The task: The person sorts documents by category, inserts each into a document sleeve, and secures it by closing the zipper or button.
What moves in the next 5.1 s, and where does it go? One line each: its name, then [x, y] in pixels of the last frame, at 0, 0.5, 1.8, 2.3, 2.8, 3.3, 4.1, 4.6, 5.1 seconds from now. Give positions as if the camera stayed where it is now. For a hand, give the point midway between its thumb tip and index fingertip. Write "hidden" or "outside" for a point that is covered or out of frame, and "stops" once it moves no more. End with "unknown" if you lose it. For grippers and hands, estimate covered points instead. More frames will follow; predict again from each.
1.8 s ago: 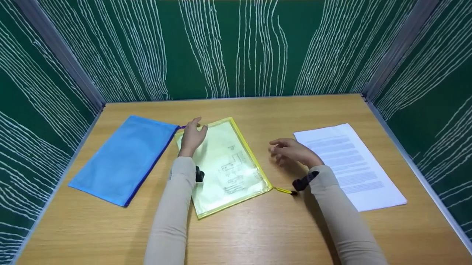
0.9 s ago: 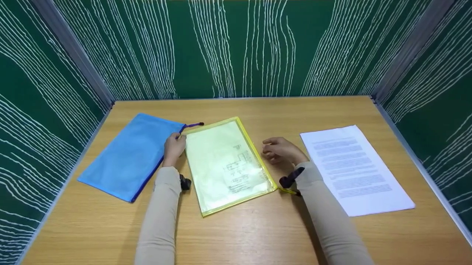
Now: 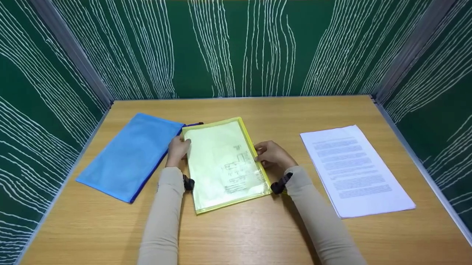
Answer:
yellow zip document sleeve: [226, 163] [226, 163] [243, 158] [256, 155] [266, 156] [272, 158] stops
left hand: [196, 136] [195, 139] [217, 135] [230, 134] [240, 135] [245, 137] [246, 138] [245, 137] [241, 136]
right hand: [262, 153] [263, 149] [284, 148] [298, 147] [308, 148] [312, 151] stops

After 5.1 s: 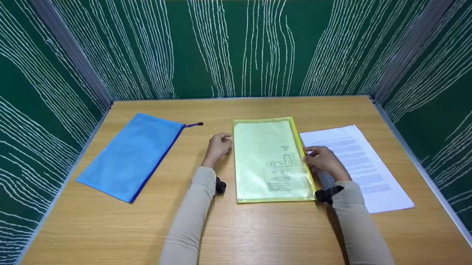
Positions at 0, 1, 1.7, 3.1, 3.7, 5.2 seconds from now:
left hand: [241, 136] [213, 132] [187, 137] [175, 145] stops
right hand: [312, 151] [329, 140] [356, 142] [378, 156] [385, 153] [388, 147]

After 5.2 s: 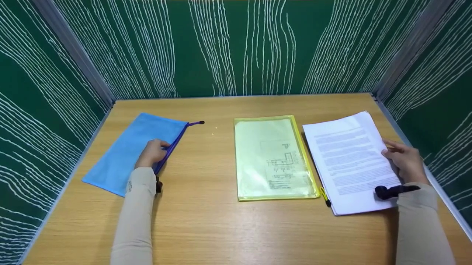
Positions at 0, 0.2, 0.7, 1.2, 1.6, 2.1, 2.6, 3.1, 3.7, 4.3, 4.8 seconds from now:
blue zip document sleeve: [138, 155] [141, 155] [148, 156] [159, 160] [168, 161] [176, 160] [184, 160] [190, 160] [194, 159] stops
stack of printed white papers: [350, 163] [348, 163] [346, 160] [346, 154] [345, 152] [333, 153] [318, 153] [300, 153] [285, 153] [272, 155] [267, 157]
left hand: [177, 146] [182, 146] [190, 147] [201, 148] [207, 147] [213, 145] [220, 144] [226, 143] [230, 141] stops
right hand: [390, 145] [387, 144] [387, 142] [388, 139] [385, 136] [372, 138] [356, 136] [337, 136] [320, 135] [304, 136] [299, 138]

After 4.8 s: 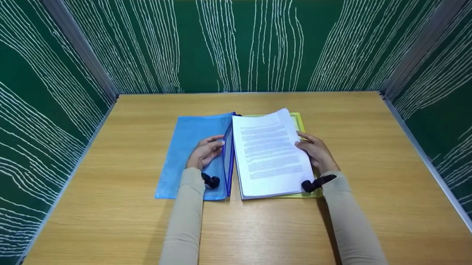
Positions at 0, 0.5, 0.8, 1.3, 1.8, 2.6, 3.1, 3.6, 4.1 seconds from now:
stack of printed white papers: [271, 155] [271, 160] [269, 161] [268, 154] [264, 151] [264, 155] [265, 149] [263, 150] [260, 150]
right hand: [305, 136] [304, 140] [304, 140] [304, 140] [301, 139] [300, 144] [301, 144] [299, 144] [298, 142]

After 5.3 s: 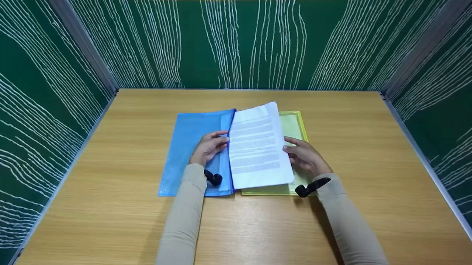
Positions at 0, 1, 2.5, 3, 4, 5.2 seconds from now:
stack of printed white papers: [254, 148] [249, 150] [242, 149] [242, 150] [239, 150] [237, 151]
right hand: [291, 141] [280, 144] [264, 145] [259, 146] [252, 146] [250, 142]

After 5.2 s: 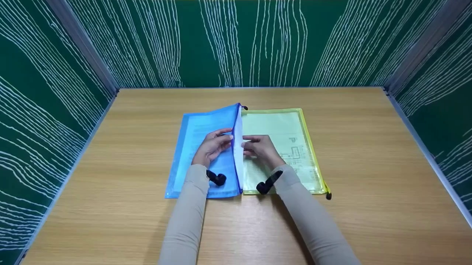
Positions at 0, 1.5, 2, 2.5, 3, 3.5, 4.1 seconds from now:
left hand: [242, 132] [245, 136] [248, 137] [240, 125] [242, 119] [245, 122] unknown
right hand: [252, 140] [252, 142] [258, 140] [264, 135] [264, 127] [261, 119] [255, 115]

